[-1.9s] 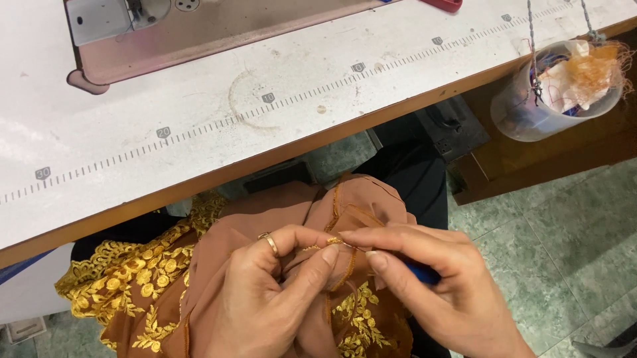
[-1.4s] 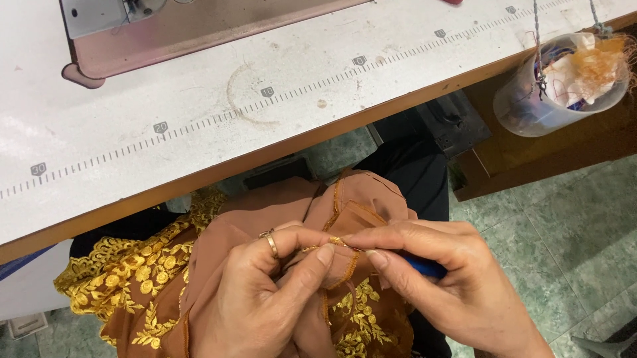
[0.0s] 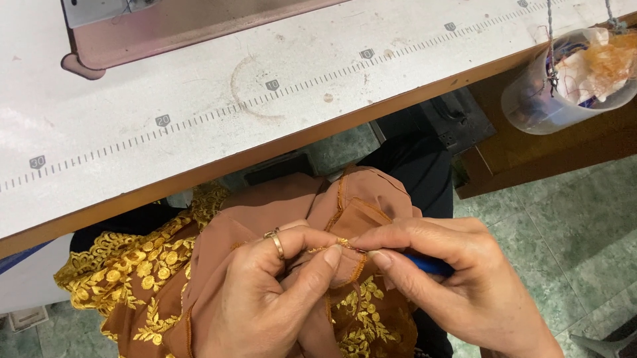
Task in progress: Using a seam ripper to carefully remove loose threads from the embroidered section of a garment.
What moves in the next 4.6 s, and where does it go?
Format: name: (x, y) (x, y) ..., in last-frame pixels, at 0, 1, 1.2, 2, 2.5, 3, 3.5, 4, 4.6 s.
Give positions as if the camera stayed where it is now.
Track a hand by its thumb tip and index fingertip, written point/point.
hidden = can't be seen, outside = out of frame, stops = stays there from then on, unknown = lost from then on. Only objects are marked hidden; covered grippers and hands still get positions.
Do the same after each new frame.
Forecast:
left hand: (333, 249)/(348, 253) (339, 250)/(353, 257) (340, 252)/(356, 256) (339, 250)/(355, 258) stops

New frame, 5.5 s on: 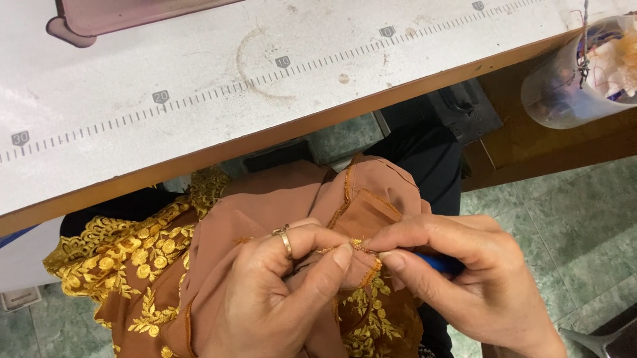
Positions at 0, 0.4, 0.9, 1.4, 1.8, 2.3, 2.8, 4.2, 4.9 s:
blue seam ripper: (426, 260) (414, 260) (428, 188) (420, 224) (380, 246) (395, 216) (382, 238) (403, 263) (400, 262)
brown garment with gold embroidery: (263, 268) (263, 270) (264, 271) (266, 279) (262, 284) (258, 279) (251, 284) stops
left hand: (347, 249)/(368, 259) (359, 262)/(359, 283) (343, 247)/(359, 251) (352, 262)/(356, 256) (345, 267)/(351, 274) (332, 252)/(335, 261) (320, 244)/(328, 259) (316, 243)/(325, 265) (317, 245)/(329, 265)
right hand: (387, 257)/(371, 246) (367, 255)/(374, 252) (408, 188)/(386, 193) (365, 239)/(369, 246) (349, 256)/(357, 268) (347, 239)/(352, 243) (339, 255)/(359, 271) (356, 260)/(329, 244) (353, 258)/(328, 243)

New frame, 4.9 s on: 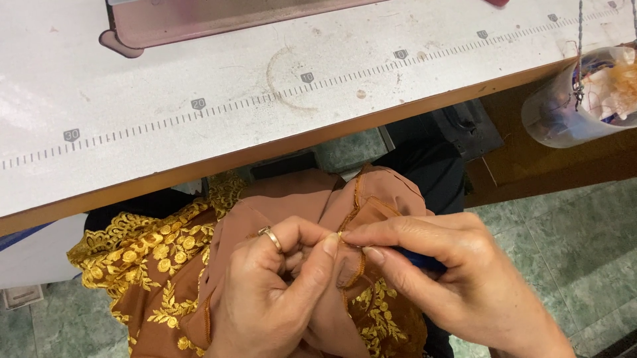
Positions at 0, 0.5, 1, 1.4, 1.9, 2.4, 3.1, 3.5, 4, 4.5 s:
blue seam ripper: (410, 257) (415, 258) (419, 263) (419, 263) (419, 262) (411, 264) (406, 258) (402, 245) (405, 210) (405, 215)
left hand: (334, 242)/(343, 261) (331, 239)/(345, 256) (340, 244)/(344, 263) (339, 245)/(342, 265) (339, 245)/(341, 265) (337, 242)/(343, 263) (341, 246)/(347, 246) (353, 243)/(356, 244) (333, 230)/(336, 221) (334, 227)/(341, 228)
right hand: (368, 252)/(345, 238) (372, 247)/(349, 246) (375, 255)/(348, 245) (378, 255)/(347, 237) (376, 256)/(350, 240) (368, 255)/(349, 248) (365, 245)/(338, 219) (354, 225)/(349, 230) (364, 215)/(355, 210) (363, 221)/(371, 229)

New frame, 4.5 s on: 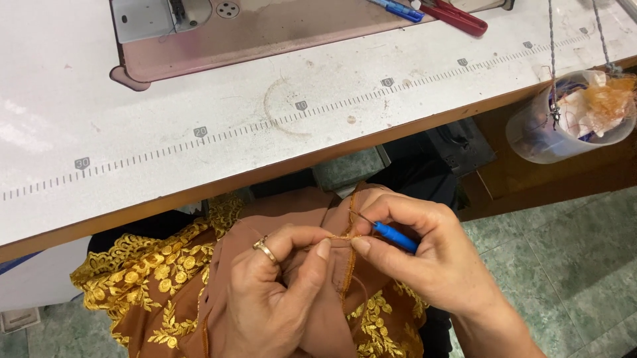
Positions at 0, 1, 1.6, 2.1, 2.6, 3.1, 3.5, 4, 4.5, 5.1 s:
blue seam ripper: (391, 234) (395, 244) (386, 249) (386, 251) (393, 247) (401, 242) (406, 239) (401, 227) (381, 246) (377, 239)
left hand: (326, 246)/(333, 246) (347, 265)/(340, 258) (340, 265)/(344, 262) (341, 267)/(345, 268) (332, 270)/(335, 261) (339, 271)/(338, 278) (360, 273)/(364, 254) (340, 256)/(350, 248) (328, 252)/(309, 264) (316, 256)/(321, 264)
right hand: (352, 240)/(360, 247) (355, 256)/(357, 256) (349, 263)/(354, 270) (351, 262)/(357, 272) (361, 262)/(369, 271) (369, 259)/(374, 264) (376, 253)/(379, 261) (369, 223)/(369, 235) (345, 250)/(345, 255) (350, 232)/(337, 221)

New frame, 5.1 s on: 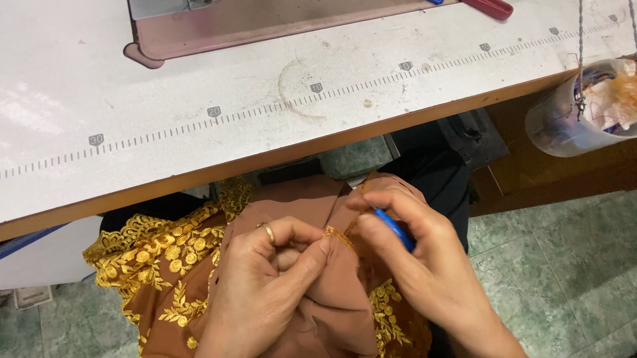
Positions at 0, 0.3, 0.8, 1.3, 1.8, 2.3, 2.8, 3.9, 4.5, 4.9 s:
blue seam ripper: (392, 227) (399, 284) (393, 282) (395, 277) (397, 273) (388, 266) (411, 230) (416, 276) (406, 269) (404, 266)
left hand: (328, 243)/(333, 251) (327, 243)/(327, 245) (335, 245)/(332, 246) (335, 245)/(336, 243) (342, 246)/(343, 243) (336, 247)/(345, 239) (345, 237)/(345, 233) (340, 225)/(340, 233) (341, 229)/(341, 234) (343, 233)/(346, 234)
right hand: (365, 219)/(350, 208) (360, 260)/(334, 242) (355, 257)/(339, 225) (360, 250)/(340, 227) (358, 247)/(339, 230) (352, 237)/(348, 251) (370, 224)/(371, 224) (378, 252)/(351, 225) (369, 244)/(353, 215) (368, 241)/(353, 217)

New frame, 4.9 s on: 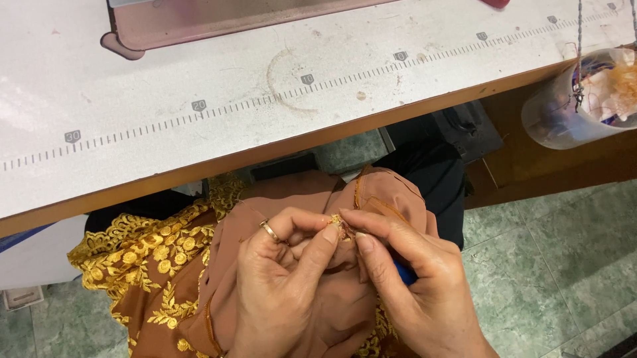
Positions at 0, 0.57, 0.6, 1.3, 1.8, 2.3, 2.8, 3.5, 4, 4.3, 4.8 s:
blue seam ripper: (398, 266) (394, 267) (394, 267) (397, 267) (391, 257) (401, 232) (431, 216) (453, 217) (442, 220) (438, 218) (427, 222)
brown garment with gold embroidery: (270, 272) (269, 272) (269, 272) (268, 272) (270, 271) (272, 271) (274, 274) (291, 272) (297, 274) (296, 276) (299, 281)
left hand: (335, 232)/(338, 233) (332, 230)/(339, 237) (332, 230)/(339, 237) (334, 234)/(337, 240) (350, 248)/(351, 256) (342, 235)/(345, 238) (348, 231)/(348, 236) (367, 248)/(363, 202) (341, 218)/(356, 206) (358, 240)/(382, 233) (374, 264)/(396, 252)
right hand: (361, 240)/(346, 216) (357, 245)/(342, 223) (358, 245)/(342, 222) (360, 244)/(344, 227) (360, 224)/(363, 250) (357, 237)/(360, 228) (397, 208)/(388, 203) (417, 220)/(417, 225) (409, 222)/(412, 229) (407, 218)/(411, 225) (383, 241)/(362, 224)

